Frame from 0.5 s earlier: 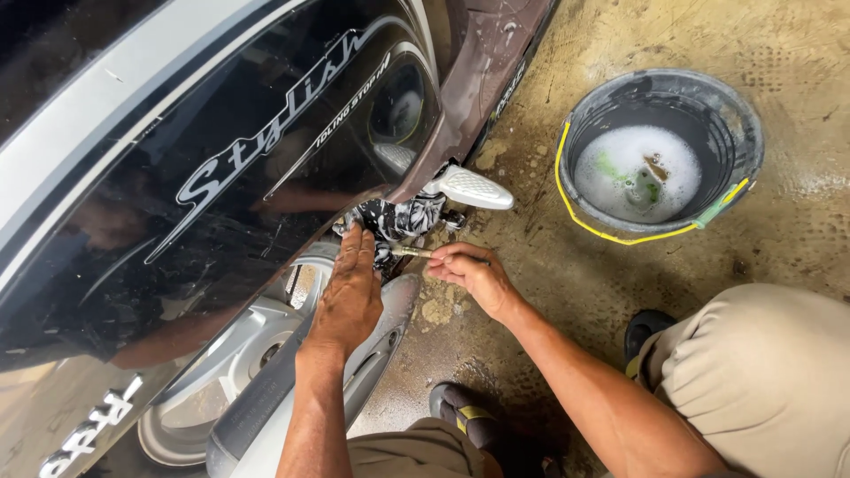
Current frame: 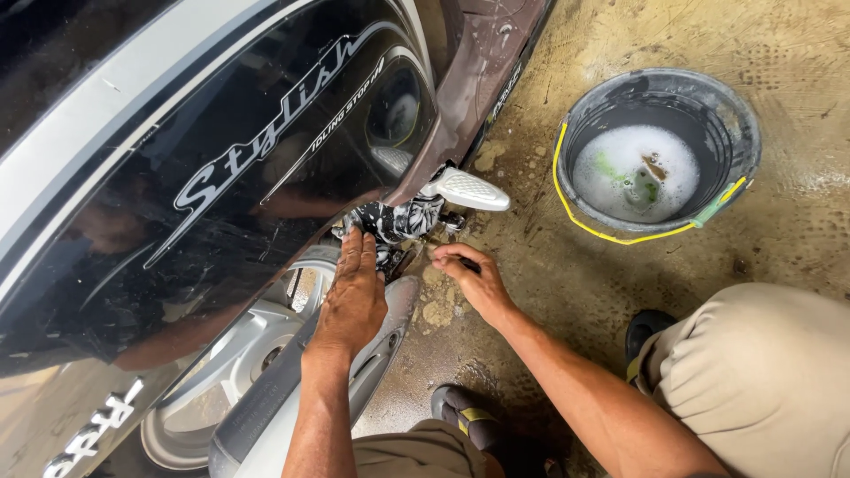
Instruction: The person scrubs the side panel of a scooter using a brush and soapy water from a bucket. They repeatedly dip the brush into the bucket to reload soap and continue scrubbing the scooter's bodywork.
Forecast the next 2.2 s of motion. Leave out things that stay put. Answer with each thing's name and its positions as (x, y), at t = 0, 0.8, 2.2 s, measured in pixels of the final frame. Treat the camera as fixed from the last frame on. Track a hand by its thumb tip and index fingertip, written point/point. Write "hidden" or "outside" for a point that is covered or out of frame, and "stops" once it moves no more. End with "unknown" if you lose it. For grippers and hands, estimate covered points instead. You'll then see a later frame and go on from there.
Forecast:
left hand: (375, 281)/(366, 239) (376, 280)/(365, 240) (385, 272)/(358, 224)
right hand: (439, 260)/(431, 250) (434, 262)/(428, 251) (446, 278)/(433, 271)

